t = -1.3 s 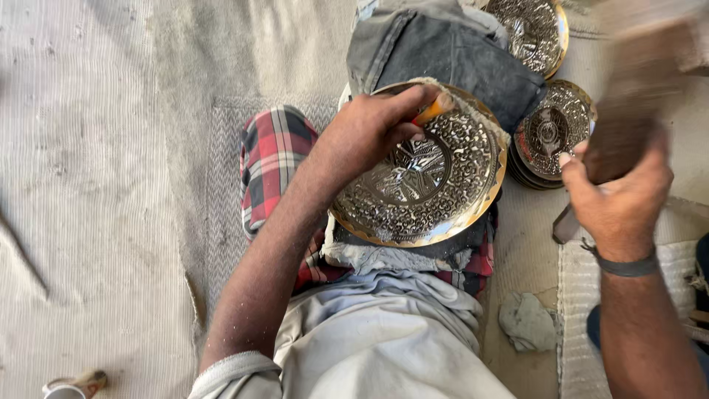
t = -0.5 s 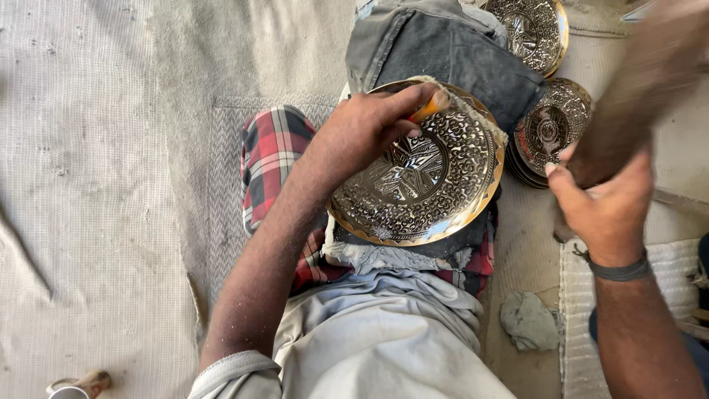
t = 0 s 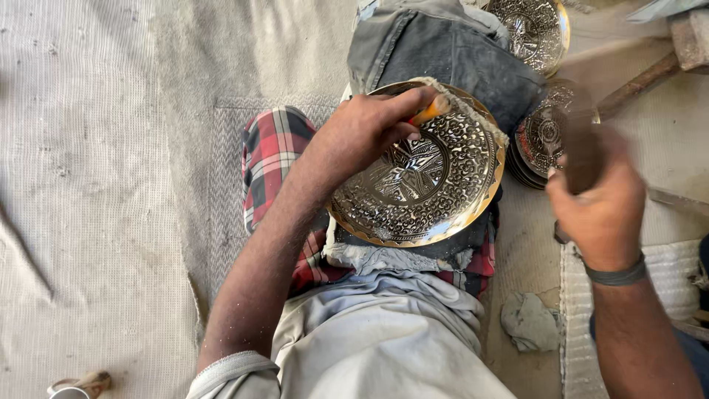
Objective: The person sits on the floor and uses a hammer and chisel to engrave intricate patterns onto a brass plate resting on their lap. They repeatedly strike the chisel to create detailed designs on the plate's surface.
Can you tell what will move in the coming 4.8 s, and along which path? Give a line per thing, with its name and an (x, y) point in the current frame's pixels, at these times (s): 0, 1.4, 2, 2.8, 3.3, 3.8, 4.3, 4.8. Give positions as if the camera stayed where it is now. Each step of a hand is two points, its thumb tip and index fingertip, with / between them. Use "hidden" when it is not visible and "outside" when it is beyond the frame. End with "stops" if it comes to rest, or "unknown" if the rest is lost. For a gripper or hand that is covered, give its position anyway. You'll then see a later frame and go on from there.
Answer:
wooden bar mallet: (580, 135) (530, 170) (607, 99) (605, 135) (543, 186) (560, 156) (551, 130) (603, 137)
orange-handled chisel with red wrap: (420, 117) (391, 100) (402, 113) (428, 117) (454, 135) (417, 106) (427, 118) (435, 119)
left hand: (418, 133)/(428, 96) (411, 109)/(387, 77) (410, 127)/(396, 95) (433, 137)/(440, 92) (451, 146)/(481, 119) (427, 126)/(420, 79) (428, 134)/(432, 86) (432, 142)/(445, 94)
right hand: (544, 179)/(569, 142) (481, 204)/(507, 185) (582, 151)/(614, 100) (570, 178)/(607, 129) (515, 217)/(549, 193) (548, 191)/(584, 150) (589, 161)/(614, 113) (568, 184)/(601, 133)

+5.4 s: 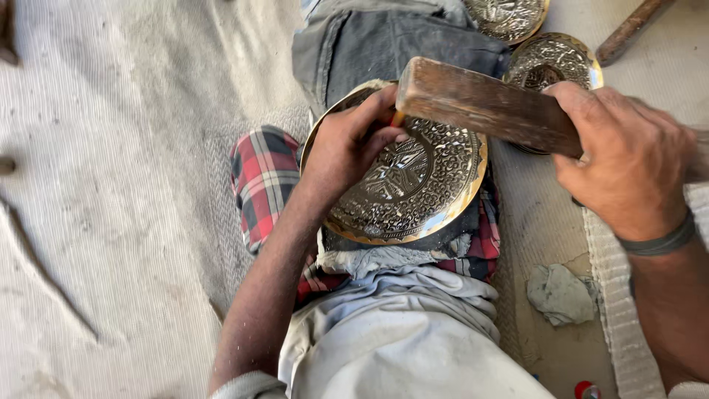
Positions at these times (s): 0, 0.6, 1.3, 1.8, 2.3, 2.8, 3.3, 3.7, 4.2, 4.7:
wooden bar mallet: (532, 120) (532, 122) (522, 130) (520, 128) (515, 153) (502, 107) (484, 112) (495, 98) (507, 115) (542, 96)
orange-handled chisel with red wrap: (397, 120) (398, 120) (396, 124) (395, 125) (360, 119) (357, 124) (360, 121) (362, 118) (376, 122) (378, 123)
left hand: (401, 137)/(393, 90) (402, 139)/(395, 89) (403, 141)/(395, 93) (398, 139)/(385, 97) (373, 128)/(344, 96) (374, 126)/(351, 103) (374, 126)/(354, 110) (378, 129)/(359, 102) (383, 134)/(367, 105) (389, 137)/(371, 99)
right hand: (553, 140)/(567, 86) (550, 144)/(568, 98) (544, 162)/(555, 105) (543, 172)/(562, 121) (515, 186)/(545, 137) (553, 144)/(512, 50) (565, 153)/(507, 80) (556, 154)/(513, 77) (577, 160)/(530, 83) (590, 169)/(543, 91)

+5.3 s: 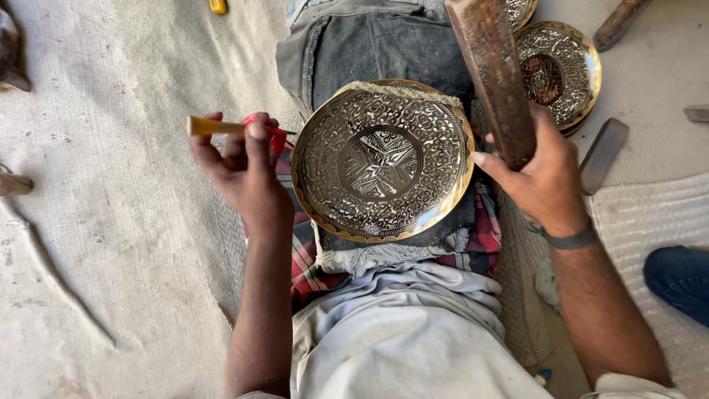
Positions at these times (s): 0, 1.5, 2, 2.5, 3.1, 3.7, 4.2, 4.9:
wooden bar mallet: (501, 100) (604, 93) (501, 128) (497, 123) (622, 88) (571, 100) (514, 131) (504, 123)
orange-handled chisel with red wrap: (239, 129) (388, 132) (385, 136) (383, 139) (384, 137) (387, 133) stops
left hand: (255, 131)/(220, 122) (398, 148)/(391, 106) (398, 150)/(385, 123) (391, 147)/(381, 117) (393, 152)/(381, 114) (398, 145)/(388, 102) (399, 150)/(391, 123) (399, 151)/(392, 114)
right hand: (476, 157)/(504, 106) (538, 140)/(552, 114) (542, 146)/(523, 90) (541, 149)/(545, 83) (546, 132)/(570, 105) (551, 143)/(544, 101) (546, 161)/(538, 103) (534, 148)/(548, 101)

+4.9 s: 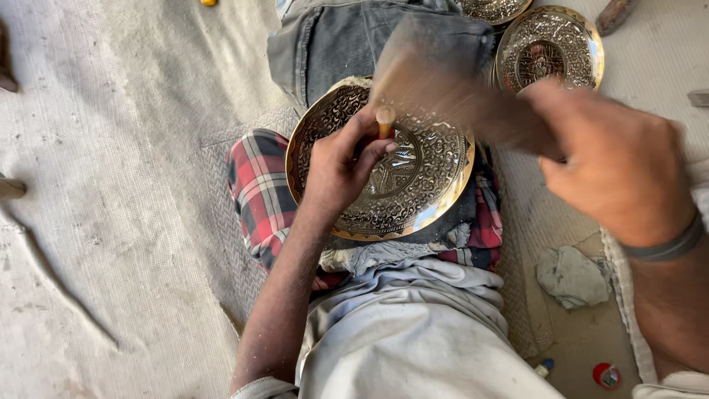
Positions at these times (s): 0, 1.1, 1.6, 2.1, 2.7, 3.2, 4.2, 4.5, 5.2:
wooden bar mallet: (501, 114) (505, 116) (518, 122) (535, 156) (472, 139) (458, 92) (463, 96) (464, 79) (468, 81)
orange-handled chisel with red wrap: (384, 131) (383, 136) (384, 135) (381, 119) (346, 130) (347, 135) (352, 132) stops
left hand: (393, 147)/(384, 108) (389, 151)/(382, 103) (391, 152)/(380, 105) (391, 140)/(377, 92) (359, 139)/(337, 107) (363, 131)/(341, 112) (369, 133)/(347, 108) stops
right hand: (533, 139)/(546, 90) (537, 150)/(536, 104) (531, 167)/(540, 101) (484, 204)/(506, 182) (494, 148)/(493, 91) (540, 120)/(480, 53) (530, 126)/(488, 46) (529, 121)/(495, 44) (522, 123)/(481, 40)

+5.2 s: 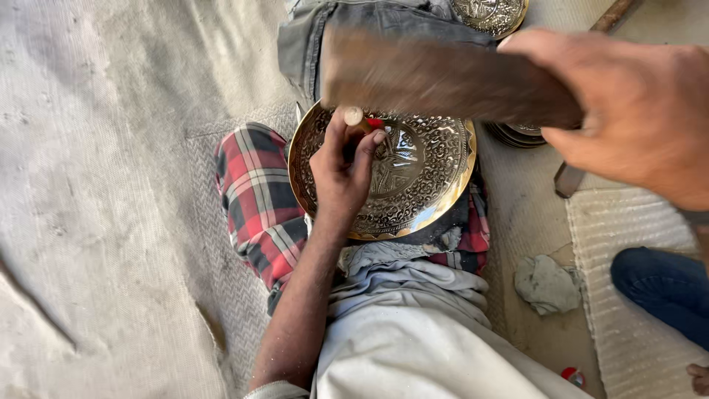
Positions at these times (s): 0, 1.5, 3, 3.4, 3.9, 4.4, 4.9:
wooden bar mallet: (487, 86) (580, 58) (496, 118) (527, 92) (499, 134) (549, 169) (587, 73)
left hand: (377, 132)/(354, 102) (378, 135)/(359, 104) (383, 139)/(373, 115) (384, 143)/(367, 110) (382, 142)/(370, 106) (383, 131)/(360, 96) (384, 124)/(362, 89)
right hand: (533, 130)/(506, 49) (534, 114)/(551, 24) (550, 145)/(533, 76) (534, 143)/(542, 73) (561, 158)/(539, 96) (479, 206)/(517, 165) (525, 140)/(571, 53)

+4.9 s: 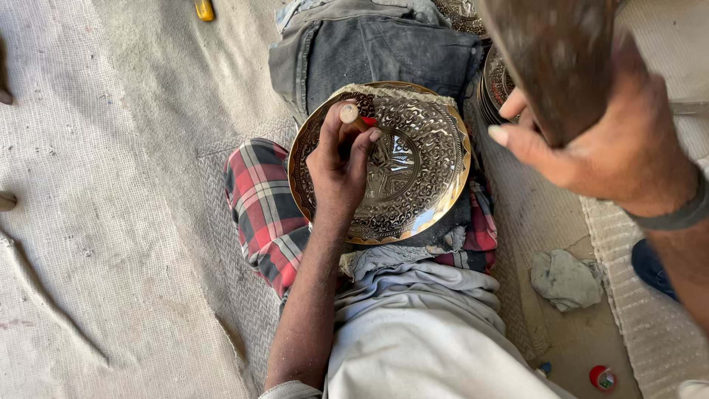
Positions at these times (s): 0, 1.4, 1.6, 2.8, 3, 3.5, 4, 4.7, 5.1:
wooden bar mallet: (559, 67) (462, 108) (521, 53) (474, 98) (475, 97) (482, 108) (482, 81) (534, 65) (482, 118)
left hand: (374, 131)/(349, 100) (376, 134)/(360, 113) (372, 137)/(351, 105) (378, 138)/(357, 108) (378, 139)/(361, 107) (383, 141)/(362, 103) (381, 143)/(360, 110) (378, 140)/(359, 105) (383, 141)/(370, 121)
right hand: (508, 138)/(542, 49) (520, 101)/(476, 70) (502, 126)/(469, 62) (532, 136)/(507, 64) (540, 143)/(517, 65) (538, 149)/(513, 79) (529, 134)/(512, 57) (510, 115)/(522, 29) (539, 147)/(508, 85)

